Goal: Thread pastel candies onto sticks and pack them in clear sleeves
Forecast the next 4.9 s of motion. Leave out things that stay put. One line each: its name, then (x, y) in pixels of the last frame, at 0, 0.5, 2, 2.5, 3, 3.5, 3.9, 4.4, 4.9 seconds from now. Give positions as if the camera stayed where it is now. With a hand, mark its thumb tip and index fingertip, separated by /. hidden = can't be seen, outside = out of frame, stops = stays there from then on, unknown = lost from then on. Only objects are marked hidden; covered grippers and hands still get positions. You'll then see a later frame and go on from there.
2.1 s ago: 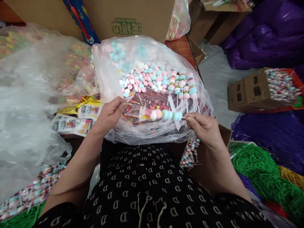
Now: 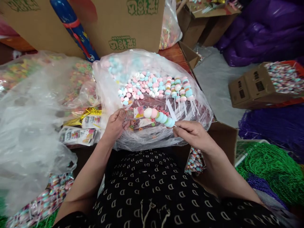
blue, green and pink candy skewer: (160, 117) (161, 123) (129, 106) (128, 108) (130, 102) (135, 100) (140, 101) (141, 102) (145, 106)
clear printed sleeve: (138, 115) (150, 121) (127, 104) (126, 106) (126, 97) (135, 96) (141, 97) (142, 98) (146, 102)
left hand: (127, 110)/(125, 118) (137, 116)/(129, 124) (132, 99)/(134, 102) (128, 99)/(128, 106) (127, 98)/(136, 102) (141, 109)/(137, 113) (145, 113)/(141, 116) (144, 112)/(141, 117) (142, 115)/(143, 118)
right hand: (174, 129)/(177, 137) (175, 127)/(175, 126) (147, 124)/(143, 122) (144, 122)/(141, 124) (141, 120)/(139, 126) (147, 110)/(143, 109) (145, 110)/(141, 110) (145, 111)/(143, 110) (146, 115)/(145, 115)

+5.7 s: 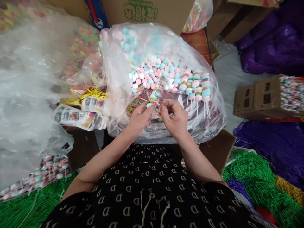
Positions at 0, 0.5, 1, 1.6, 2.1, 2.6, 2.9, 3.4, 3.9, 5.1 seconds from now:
blue, green and pink candy skewer: (155, 96) (154, 97) (156, 97) (158, 97) (156, 96) (159, 98) (162, 97) (158, 96) (157, 96) (162, 99)
clear printed sleeve: (156, 94) (155, 95) (157, 96) (159, 95) (157, 94) (161, 96) (163, 96) (159, 94) (158, 94) (163, 97)
left hand: (157, 104)/(152, 108) (155, 107)/(153, 107) (159, 104)/(154, 110) (158, 104)/(153, 111) (154, 107)/(157, 102) (155, 107)/(157, 103) (155, 107)/(155, 114) (157, 106)/(156, 105) (153, 105)/(155, 102) (157, 111)/(155, 113)
right hand: (163, 107)/(160, 105) (158, 106)/(154, 107) (157, 109)/(154, 110) (160, 111)/(156, 112) (158, 108)/(156, 108) (158, 110)/(156, 112) (162, 109)/(159, 110) (160, 109)/(158, 107) (159, 108)/(156, 108) (160, 114)/(158, 115)

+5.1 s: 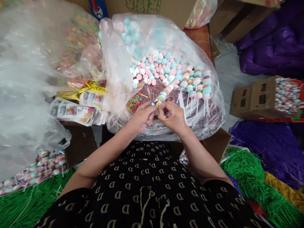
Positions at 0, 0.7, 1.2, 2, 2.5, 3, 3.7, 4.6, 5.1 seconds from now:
blue, green and pink candy skewer: (163, 95) (155, 79) (148, 74) (130, 76) (136, 77) (133, 80) (134, 77) (162, 94) (119, 87)
clear printed sleeve: (165, 93) (156, 76) (148, 72) (129, 73) (134, 75) (132, 80) (133, 76) (164, 93) (119, 85)
left hand: (157, 107)/(156, 109) (152, 91)/(152, 93) (143, 94)/(144, 94) (138, 85)/(142, 83) (145, 94)/(139, 105) (142, 93)/(143, 100) (146, 82)/(148, 100) (156, 107)/(151, 106) (118, 103)/(120, 108)
right hand: (161, 110)/(159, 111) (160, 104)/(156, 104) (147, 106)/(147, 109) (152, 102)/(149, 107) (148, 106)/(146, 105) (149, 105)/(142, 98) (148, 107)/(142, 107) (151, 92)/(150, 94) (106, 90)/(109, 86)

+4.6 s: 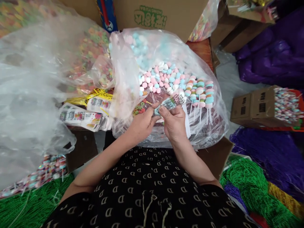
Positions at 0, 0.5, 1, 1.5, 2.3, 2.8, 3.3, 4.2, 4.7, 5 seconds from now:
blue, green and pink candy skewer: (169, 104) (128, 96) (49, 96) (53, 97) (100, 93) (101, 92) (101, 90) (112, 97) (106, 86) (110, 87)
clear printed sleeve: (170, 103) (129, 95) (48, 95) (52, 96) (100, 92) (100, 90) (101, 89) (112, 95) (106, 85) (110, 86)
gold twist tie: hidden hidden hidden hidden (103, 108) (107, 107) (106, 106) (111, 114) (108, 104) (113, 103)
left hand: (162, 116)/(157, 114) (127, 112)/(127, 116) (64, 102)/(71, 112) (67, 103)/(74, 112) (103, 108)/(101, 118) unknown
right hand: (159, 103)/(156, 104) (117, 100)/(119, 95) (108, 110)/(110, 109) (107, 109)/(111, 112) (105, 110)/(94, 99) (110, 110)/(109, 107) (108, 107)/(107, 109) (106, 111)/(113, 113) (107, 104)/(110, 108) (116, 105)/(115, 110)

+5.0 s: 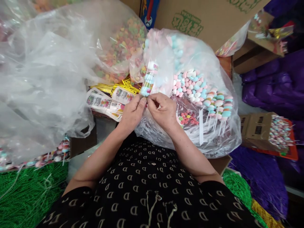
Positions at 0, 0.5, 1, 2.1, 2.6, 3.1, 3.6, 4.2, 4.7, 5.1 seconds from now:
blue, green and pink candy skewer: (149, 81) (167, 104) (163, 99) (230, 178) hidden hidden hidden hidden hidden hidden
clear printed sleeve: (149, 80) (168, 102) (163, 97) (230, 178) hidden hidden hidden hidden hidden hidden
gold twist tie: (146, 98) (168, 97) (169, 124) (242, 172) hidden hidden hidden hidden hidden hidden
clear printed sleeve: hidden hidden hidden hidden hidden hidden (118, 107) (151, 93) (177, 111) (181, 115)
left hand: (146, 98)/(144, 106) (159, 118)/(170, 135) (157, 86)/(174, 104) (184, 136)/(182, 134) (129, 97)/(125, 96) (126, 95)/(125, 96) (128, 97)/(127, 98) (143, 95)/(140, 97) (179, 116)/(177, 107) (181, 117)/(169, 116)
right hand: (149, 99)/(146, 104) (171, 97)/(171, 103) (172, 123)/(172, 127) (239, 172)/(237, 174) (236, 156)/(235, 153) (204, 138)/(203, 133) (183, 132)/(178, 130) (165, 104)/(159, 101) (179, 112)/(175, 113) (188, 115)/(184, 117)

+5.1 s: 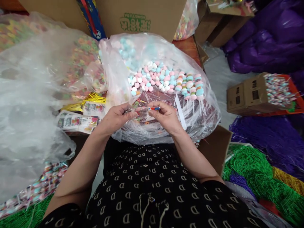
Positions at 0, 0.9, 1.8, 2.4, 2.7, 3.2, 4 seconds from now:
clear printed sleeve: (143, 110) (151, 111) (133, 99) (136, 102) (139, 103) (148, 109) (153, 116)
pink, white and orange candy skewer: (180, 82) (180, 82) (181, 82) (163, 103) (163, 105) (168, 111) (163, 117)
left hand: (140, 113)/(135, 115) (143, 108)/(142, 112) (124, 99)/(124, 101) (125, 100)/(123, 101) (128, 101)/(126, 102) (132, 106)/(135, 106) (141, 109)/(140, 109)
right hand: (147, 109)/(149, 111) (160, 102)/(163, 116) (176, 95)/(174, 99) (179, 113)/(176, 114) (183, 113)/(180, 113) (192, 113)/(189, 114) (185, 121)/(182, 124)

